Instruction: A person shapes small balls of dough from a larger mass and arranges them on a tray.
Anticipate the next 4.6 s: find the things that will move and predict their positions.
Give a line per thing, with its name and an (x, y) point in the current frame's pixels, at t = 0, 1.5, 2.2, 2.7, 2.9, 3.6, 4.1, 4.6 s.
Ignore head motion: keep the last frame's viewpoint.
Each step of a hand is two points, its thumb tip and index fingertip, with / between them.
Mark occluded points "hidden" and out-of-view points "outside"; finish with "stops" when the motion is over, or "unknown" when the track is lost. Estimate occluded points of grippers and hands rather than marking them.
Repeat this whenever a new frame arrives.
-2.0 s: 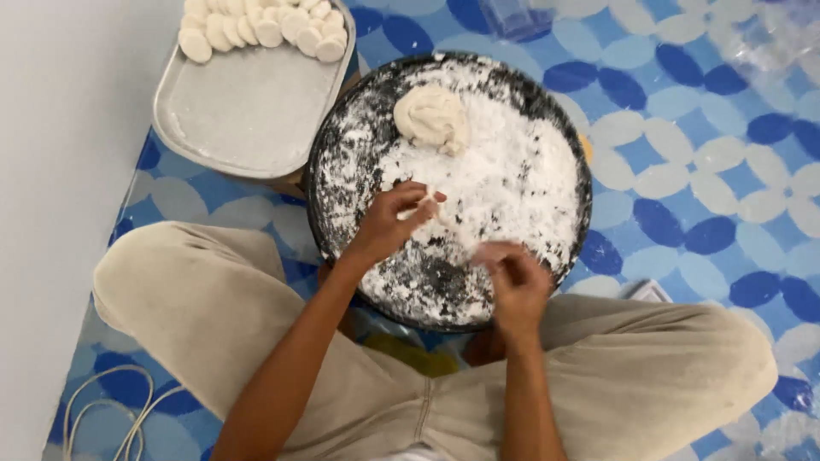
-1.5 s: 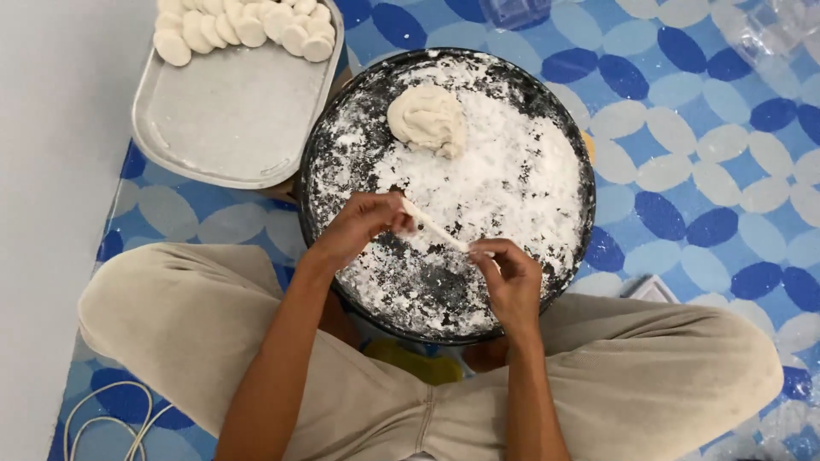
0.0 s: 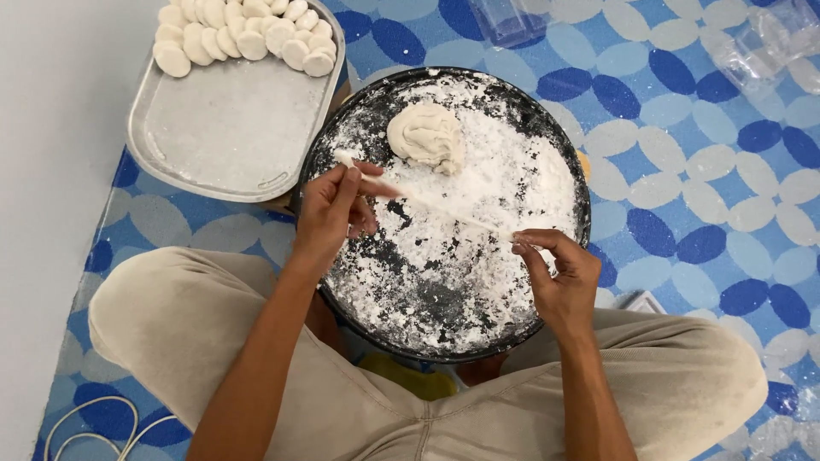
small strand of white dough: (429, 202) (445, 215) (456, 248) (462, 250) (476, 243) (496, 238) (481, 229) (475, 223)
left hand: (359, 171)/(381, 172) (365, 182)/(376, 176) (444, 240)/(434, 235) (450, 247)/(449, 242) (454, 252)/(465, 238) (460, 247)/(465, 237) (451, 242)/(449, 207) (436, 217)/(443, 204)
right hand: (520, 243)/(517, 239) (514, 246)/(515, 240) (469, 255)/(463, 247) (458, 257)/(460, 249) (473, 247)/(477, 219) (518, 232)/(521, 207) (527, 231)/(529, 215) (515, 239)/(516, 225)

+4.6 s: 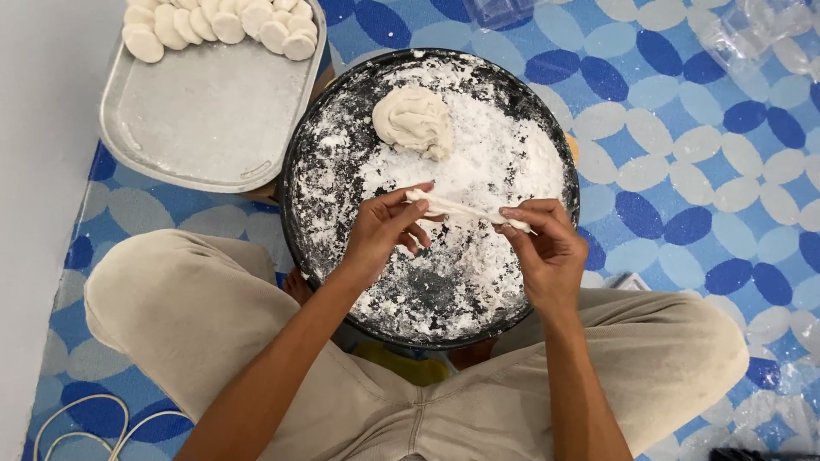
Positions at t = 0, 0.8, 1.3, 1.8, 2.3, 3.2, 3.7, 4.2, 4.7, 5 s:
small strand of white dough: (464, 209) (430, 226) (432, 214) (433, 208) (424, 205) (433, 207) (429, 215) (423, 212) (426, 217) (421, 219)
left hand: (425, 203)/(431, 191) (392, 184)/(417, 204) (408, 214)/(427, 183) (399, 193)/(410, 180) (392, 188)/(401, 181) (400, 187)/(400, 181) (399, 187)/(402, 190) (403, 198)/(397, 193) (405, 197)/(405, 201) (403, 187)/(410, 191)
right hand: (504, 223)/(505, 209) (479, 243)/(473, 228) (475, 242)/(468, 227) (490, 229)/(491, 213) (480, 235)/(477, 220) (481, 232)/(480, 217) (486, 230)/(486, 215) (473, 240)/(471, 226) stops

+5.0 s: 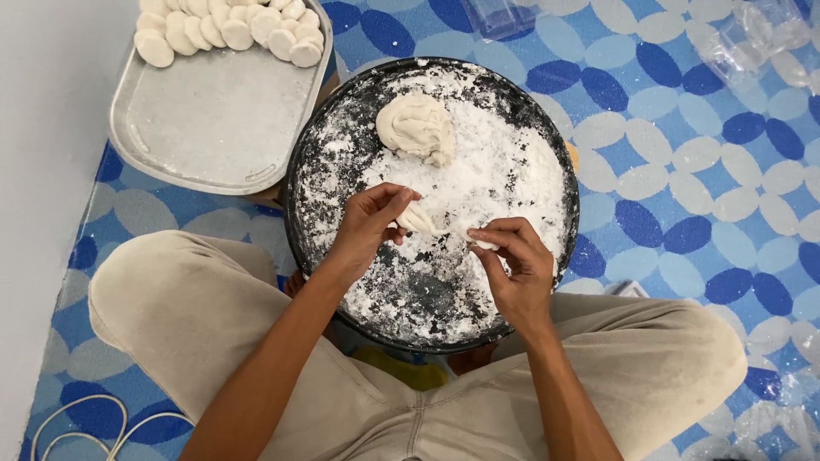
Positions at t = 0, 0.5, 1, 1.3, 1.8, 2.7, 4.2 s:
small strand of white dough: (427, 224) (435, 208) (434, 217) (432, 216) (437, 213) (451, 204) (452, 214)
left hand: (409, 193)/(416, 197) (399, 193)/(408, 183) (402, 193)/(405, 192) (407, 197)/(411, 201) (396, 186)/(405, 193) (409, 198)/(413, 185) (440, 227)/(441, 193)
right hand: (475, 243)/(474, 231) (477, 243)/(476, 228) (477, 240)/(476, 225) (486, 234)/(484, 219) (492, 234)/(489, 219) (511, 229)/(506, 229) (466, 230)/(465, 210)

